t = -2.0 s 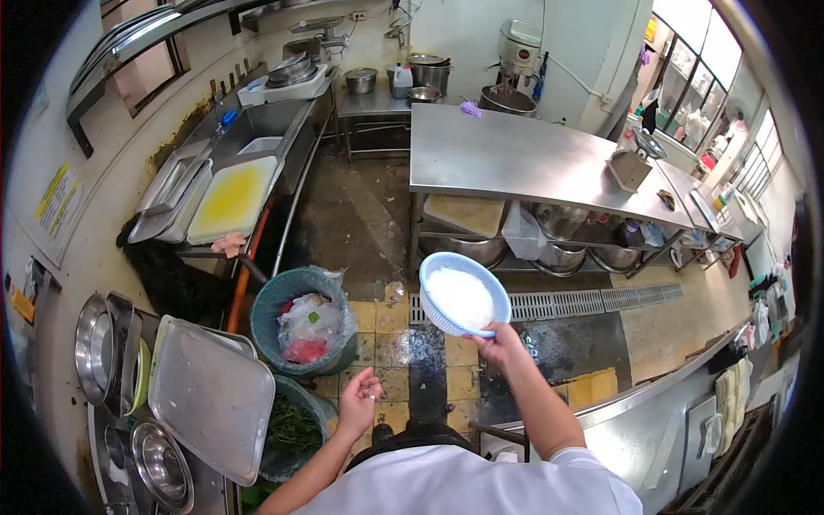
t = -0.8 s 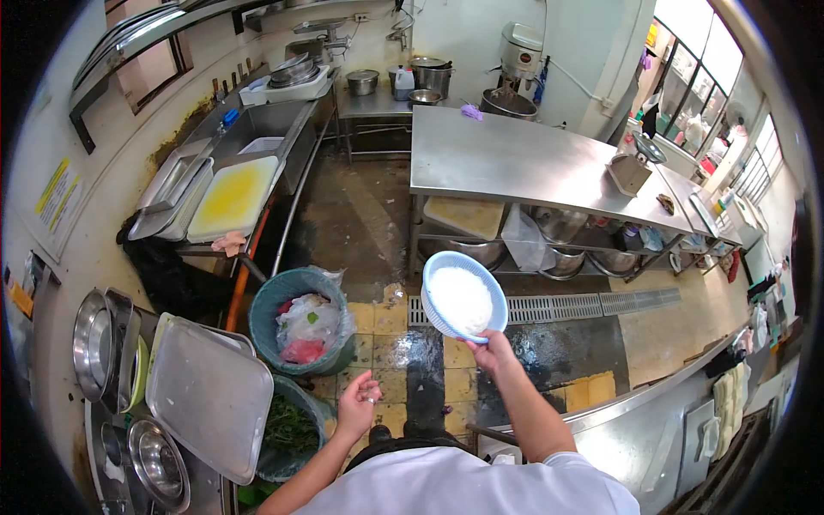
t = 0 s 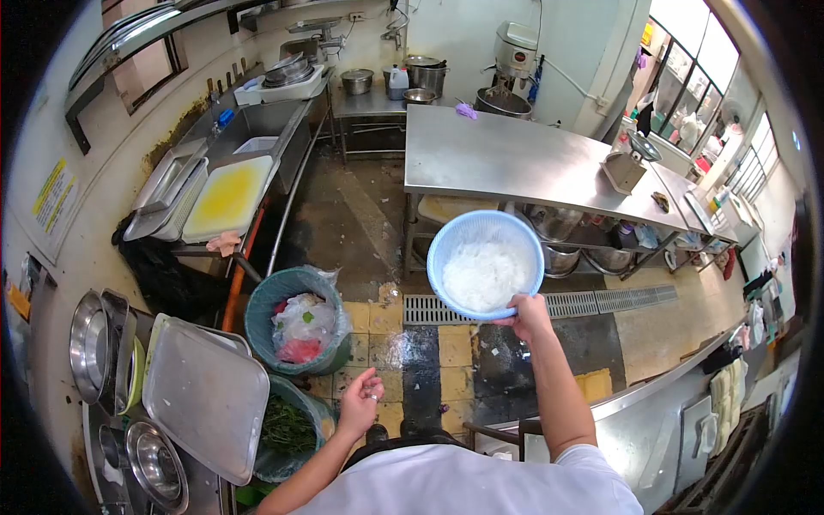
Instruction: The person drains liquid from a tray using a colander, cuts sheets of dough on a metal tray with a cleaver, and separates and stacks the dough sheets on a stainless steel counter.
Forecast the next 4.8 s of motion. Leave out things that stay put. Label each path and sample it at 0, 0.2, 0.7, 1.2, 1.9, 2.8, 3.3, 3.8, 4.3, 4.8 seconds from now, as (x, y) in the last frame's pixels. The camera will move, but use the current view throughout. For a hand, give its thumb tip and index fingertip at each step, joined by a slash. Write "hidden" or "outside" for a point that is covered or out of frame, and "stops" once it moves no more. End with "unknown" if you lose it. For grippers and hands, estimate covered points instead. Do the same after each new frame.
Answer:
blue plastic colander: (485, 265) (477, 289) (484, 264) (489, 267) (448, 306) (307, 439) (288, 455) (287, 452) (287, 449) (287, 443)
left hand: (380, 389)/(374, 371) (380, 388)/(373, 371) (374, 394)/(368, 375) (380, 390)/(373, 373) (410, 384)/(399, 365) (341, 471)/(342, 464) (274, 449)/(272, 445) (251, 451)/(254, 441) (275, 449)/(273, 447) (318, 459)/(321, 452)
right hand: (510, 301)/(506, 296) (498, 320)/(492, 315) (487, 312)/(488, 297) (504, 304)/(503, 296) (464, 342)/(459, 335) (349, 442)/(348, 436) (297, 431)/(302, 432) (346, 440)/(348, 442) (341, 437)/(343, 435) (380, 385)/(380, 370)

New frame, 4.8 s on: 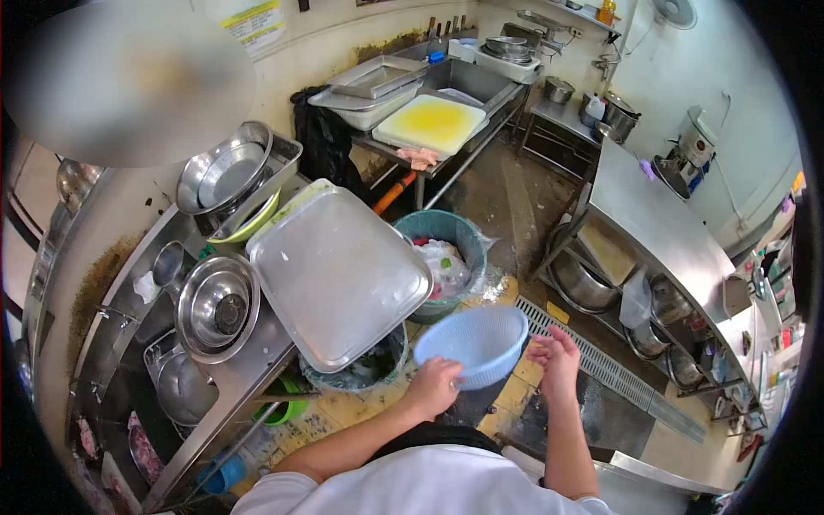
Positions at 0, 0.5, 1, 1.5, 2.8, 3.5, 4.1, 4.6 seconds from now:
blue plastic colander: (471, 346) (369, 258) (277, 212) (291, 230) stops
left hand: (452, 381)/(460, 376) (327, 253)/(334, 250) (263, 221)/(264, 221) (417, 320)/(426, 297) unknown
right hand: (549, 340)/(549, 329) (527, 365)/(527, 352) (467, 399)/(473, 387) (471, 466)/(481, 454) unknown

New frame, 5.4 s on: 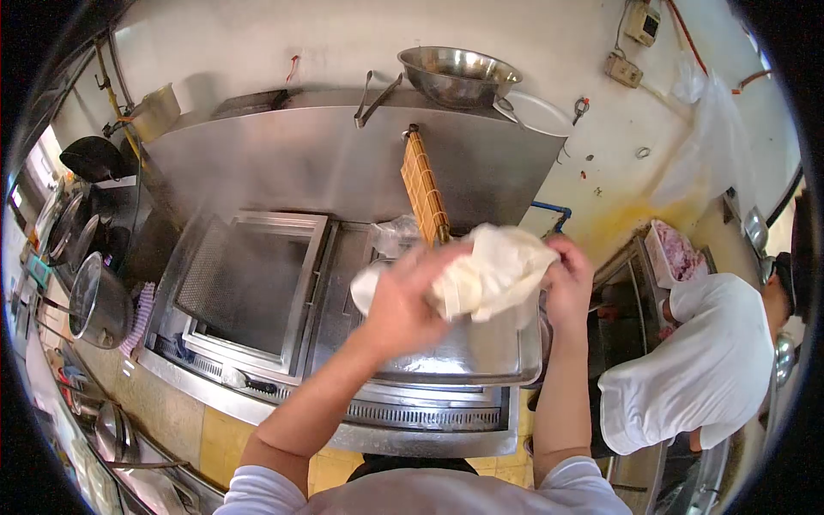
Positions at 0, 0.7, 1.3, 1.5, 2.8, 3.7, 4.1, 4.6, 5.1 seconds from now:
white cloth: (487, 273) (435, 331) (438, 327) (439, 328) hidden hidden hidden hidden hidden
left hand: (451, 298)/(463, 248) (436, 342)/(426, 339) (413, 361)/(411, 349) (399, 362)/(398, 354) outside unknown
right hand: (545, 264)/(541, 246) (409, 294)/(409, 295) (412, 339)/(413, 326) (409, 337)/(407, 332) outside/(185, 509) unknown

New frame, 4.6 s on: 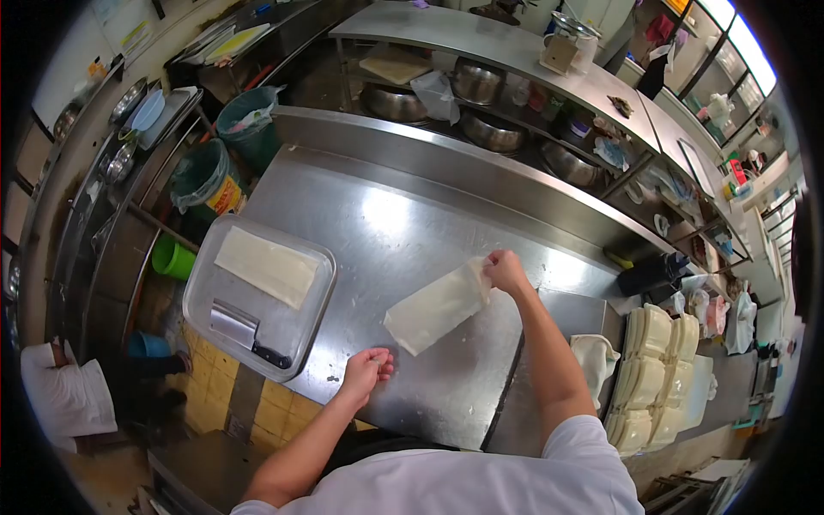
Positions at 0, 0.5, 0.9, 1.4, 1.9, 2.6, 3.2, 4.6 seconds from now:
thin dough sheet: (438, 308) (441, 307) (443, 307) (443, 306) (438, 312) (256, 270) (247, 255) (256, 261)
left hand: (385, 354)/(389, 354) (394, 322)/(384, 316) (396, 324)/(386, 324) (402, 312)/(403, 321) (389, 302)/(388, 309) (227, 240)/(228, 243) (216, 224)/(218, 226) (221, 248)/(215, 251)
right hand: (486, 268)/(487, 265) (484, 272)/(482, 268) (487, 276)/(485, 272) (489, 281)/(487, 275) (488, 302)/(485, 293) (298, 280)/(302, 271) (284, 264)/(293, 254) (278, 289)/(276, 280)

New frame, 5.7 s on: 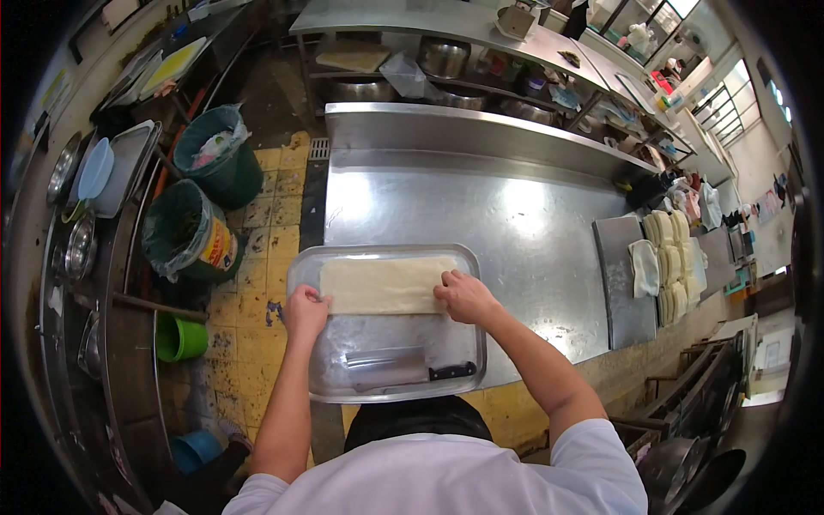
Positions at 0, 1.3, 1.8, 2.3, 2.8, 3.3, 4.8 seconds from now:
black-handled cleaver: (402, 370) (402, 370) (404, 367) (401, 301) stops
left hand: (327, 301)/(316, 297) (465, 314)/(457, 302) (409, 324)/(404, 309) (322, 304)/(322, 293) (310, 291)/(308, 284) (305, 287)/(303, 279) (401, 259)/(401, 246)
right hand: (452, 301)/(443, 297) (491, 363)/(487, 359) (443, 378)/(438, 367) (411, 334)/(402, 350) (399, 323)/(391, 341) stops

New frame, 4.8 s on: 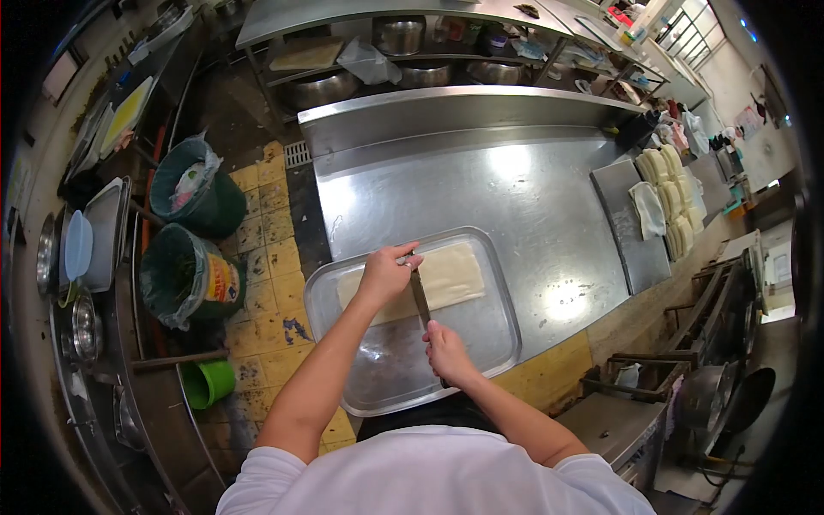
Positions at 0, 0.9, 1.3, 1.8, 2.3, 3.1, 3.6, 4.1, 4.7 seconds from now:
stack of dough sheets: hidden (414, 284) (414, 284) (409, 286) (380, 296) (374, 294) (374, 294) (368, 299) (379, 312)
black-handled cleaver: (420, 299) (426, 349) (433, 362) stops
left hand: (420, 259)/(415, 245) (343, 281)/(343, 272) (405, 305)/(403, 297) (412, 309)/(408, 301) (362, 282)/(377, 280) (338, 291)/(333, 284) (347, 307)/(336, 300) (362, 288)/(360, 260) (374, 320)/(380, 308)
right hand: (432, 323)/(424, 343) (463, 374)/(463, 360) (472, 294)/(483, 276) (462, 261)/(470, 262) (383, 294)/(392, 286) (414, 289)/(419, 280) (394, 284)/(401, 284) (387, 297)/(387, 286) (394, 315)/(391, 299)

